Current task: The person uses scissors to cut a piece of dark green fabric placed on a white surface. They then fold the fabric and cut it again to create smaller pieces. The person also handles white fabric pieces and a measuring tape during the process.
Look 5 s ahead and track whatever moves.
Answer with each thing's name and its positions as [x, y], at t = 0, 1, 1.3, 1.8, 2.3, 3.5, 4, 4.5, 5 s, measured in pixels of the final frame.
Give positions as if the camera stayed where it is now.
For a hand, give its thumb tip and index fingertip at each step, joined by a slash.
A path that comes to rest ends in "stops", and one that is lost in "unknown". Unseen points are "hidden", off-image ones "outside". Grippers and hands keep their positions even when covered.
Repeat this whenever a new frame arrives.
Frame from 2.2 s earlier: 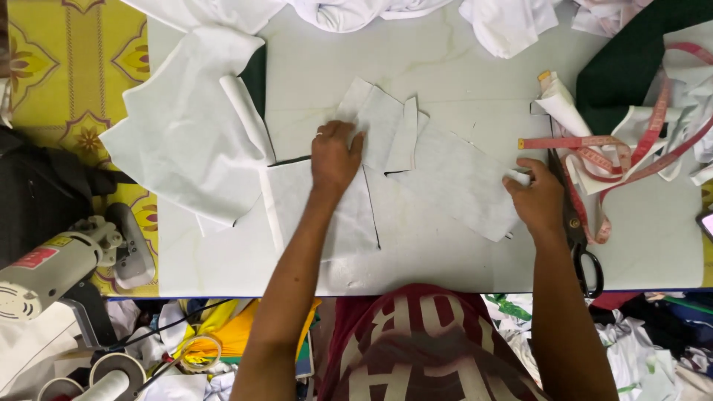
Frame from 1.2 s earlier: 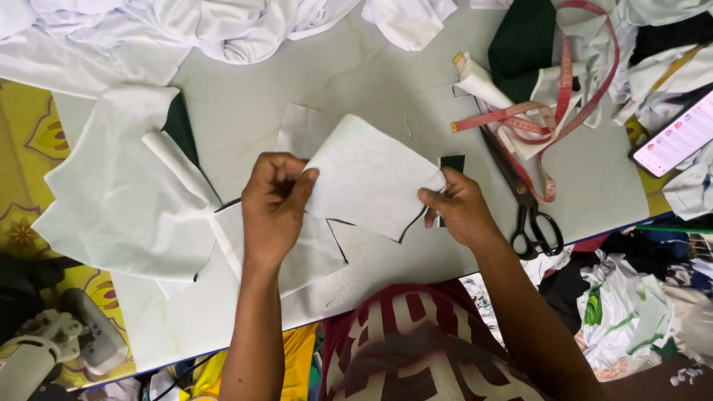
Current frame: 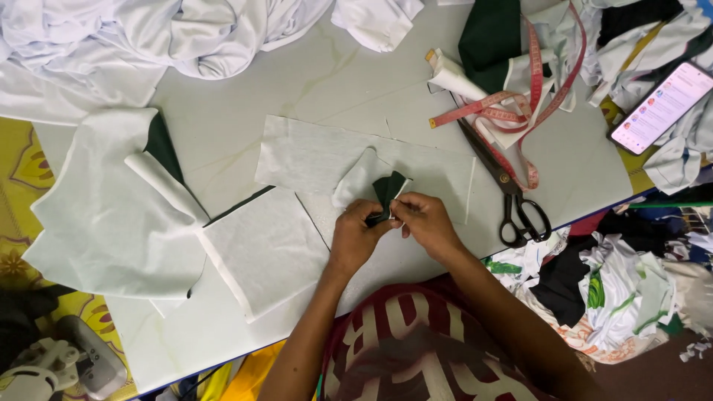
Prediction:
dark green fabric strip with white back: [373, 187] [370, 165] [367, 164] [398, 168] [374, 168] [259, 83] stops
small square white fabric with green edge: [265, 251] [265, 251] [265, 251] [265, 251] [265, 251] [290, 242] [308, 217] [318, 208] [317, 214]
left hand: [397, 222]/[386, 215] [259, 146]/[258, 147] [274, 157]/[261, 159] [339, 160]/[328, 157] [338, 170]/[331, 168] [334, 221]/[313, 203] [319, 239]/[297, 219] [330, 259]/[313, 247] [307, 216]/[289, 202]
right hand: [393, 203]/[390, 209] [477, 182]/[479, 156] [456, 184]/[467, 181] [456, 173]/[464, 160] [401, 190]/[413, 179] [415, 210]/[415, 201] [455, 212]/[459, 204] [401, 215]/[394, 199] [380, 203]/[371, 191]

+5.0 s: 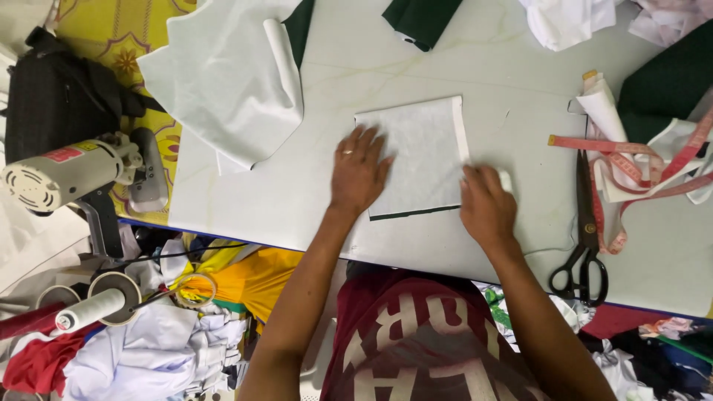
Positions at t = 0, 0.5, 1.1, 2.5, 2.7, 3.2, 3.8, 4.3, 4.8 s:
large white fabric with green underside: [226, 78] [226, 78] [230, 81] [265, 49] [298, 127] [300, 146] [306, 157] [304, 160] [298, 156]
left hand: [392, 157]/[384, 136] [400, 137]/[391, 107] [254, 141]/[252, 137] [36, 112]/outside [199, 190]/[193, 186] [205, 188]/[195, 176] [209, 148]/[196, 146] [218, 149]/[208, 149] [206, 143]/[199, 147]
right hand: [465, 182]/[464, 167] [422, 144]/[429, 116] [415, 151]/[425, 125] [358, 51]/[395, 9] [355, 162]/[369, 141] [371, 169]/[371, 167] [359, 113]/[367, 111] [355, 118]/[359, 116] [346, 116]/[339, 104]

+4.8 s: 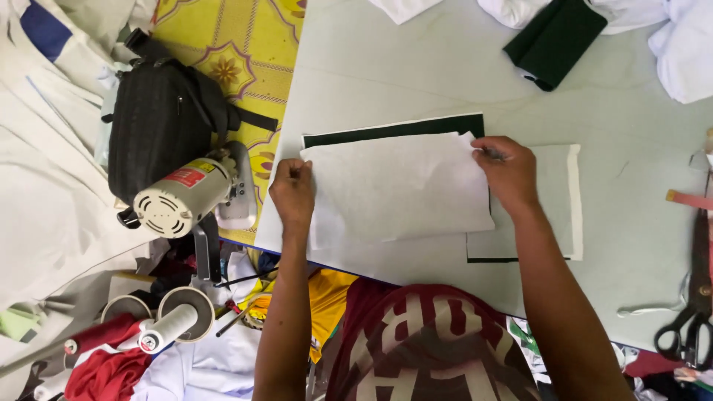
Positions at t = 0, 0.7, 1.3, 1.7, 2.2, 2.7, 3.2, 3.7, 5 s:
pink measuring tape: [693, 202] [693, 202] [693, 202] [693, 202] [693, 202] [693, 202] [693, 202] [698, 194] [434, 146]
left hand: [307, 164]/[302, 168] [302, 155]/[293, 152] [313, 187]/[299, 189] [324, 217]/[312, 220] [375, 239]/[362, 222] [445, 232]/[424, 199] [409, 250]/[393, 223] [407, 264]/[395, 247] [312, 185]/[317, 172]
right hand: [476, 154]/[472, 142] [475, 137]/[472, 128] [496, 200]/[498, 198] [481, 219]/[488, 220] [594, 247]/[596, 254] outside [689, 340]/[701, 343] outside [490, 142]/[494, 144]

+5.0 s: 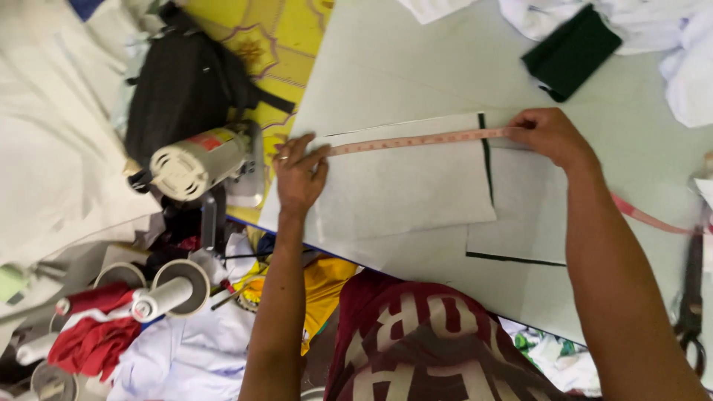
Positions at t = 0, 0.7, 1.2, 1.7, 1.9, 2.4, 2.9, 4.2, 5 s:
pink measuring tape: [446, 138] [438, 136] outside [645, 153] stops
large black scissors: [691, 306] [691, 306] [691, 306] [681, 310] [673, 313] [428, 313] [360, 285] [340, 251] [334, 228]
left hand: [322, 161]/[329, 148] [316, 161]/[306, 132] [431, 194]/[430, 161] [441, 179]/[428, 148] [362, 208]/[353, 197] [332, 240]/[333, 241] [339, 240]/[344, 241] [334, 247]/[340, 249] [335, 247]/[342, 249]
right hand: [503, 133]/[507, 136] [504, 130]/[504, 133] outside [647, 348]/[651, 353] [660, 358]/[654, 344] [444, 350]/[447, 353] [359, 323]/[370, 331] [330, 279]/[350, 300] [326, 248]/[343, 269]

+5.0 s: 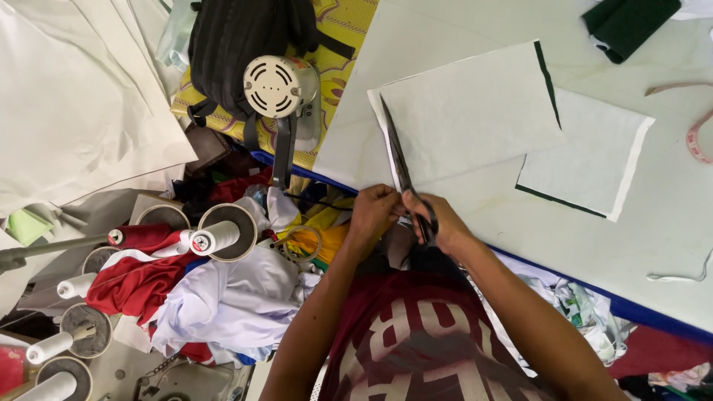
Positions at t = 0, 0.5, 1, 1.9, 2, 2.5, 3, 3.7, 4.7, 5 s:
small square white fabric with green edge: [586, 156] [586, 156] [586, 156] [586, 156] [586, 156] [586, 156] [553, 157] [557, 198] [591, 218] [611, 214]
large white fabric with green underside: [468, 117] [467, 117] [467, 117] [483, 114] [490, 109] [460, 81] [484, 92] [487, 93] [519, 115] [519, 115]
large black scissors: [403, 176] [401, 166] [396, 155] [565, 208] [628, 217] [685, 227] [684, 215] stops
left hand: [400, 197]/[404, 200] [402, 194]/[403, 201] [400, 196]/[402, 200] [412, 232]/[412, 219] [447, 196]/[446, 183] [460, 113]/[448, 83] [520, 189]/[525, 159] [503, 153]/[499, 122] [559, 202]/[568, 184] [507, 175]/[510, 166]
right hand: [400, 192]/[411, 216] [395, 187]/[406, 202] [387, 170]/[406, 190] [548, 236]/[561, 238] [600, 245]/[617, 264] [666, 258]/[694, 253] [545, 214]/[573, 197] [601, 233]/[609, 230] [654, 211]/[657, 207] [685, 208]/[704, 200]

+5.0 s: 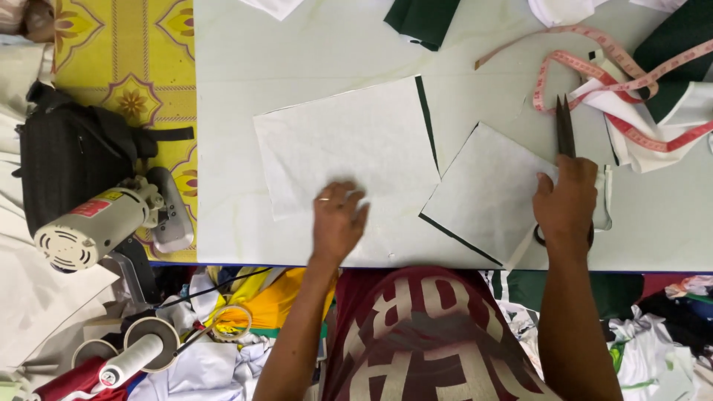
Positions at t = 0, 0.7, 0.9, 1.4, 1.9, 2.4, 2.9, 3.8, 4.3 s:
small square white fabric with green edge: [488, 196] [485, 189] [485, 189] [485, 189] [485, 189] [487, 194] [464, 208] [426, 223] [366, 165]
large white fabric with green underside: [348, 147] [345, 164] [342, 161] [336, 125] [335, 122] [346, 132] stops
left hand: [366, 203]/[364, 194] [340, 228]/[330, 215] [313, 224]/[315, 217] [273, 143]/[270, 130] [270, 137]/[260, 123] [412, 198]/[407, 190] [411, 214]/[404, 182] [398, 235]/[400, 201] [297, 171]/[299, 148]
right hand: [542, 173]/[557, 158] [440, 192]/[437, 192] [441, 183]/[435, 179] [412, 99]/[409, 94] [407, 94]/[412, 88] [508, 152]/[510, 134] [493, 186]/[484, 176] [460, 241]/[449, 232] [448, 135]/[443, 117]

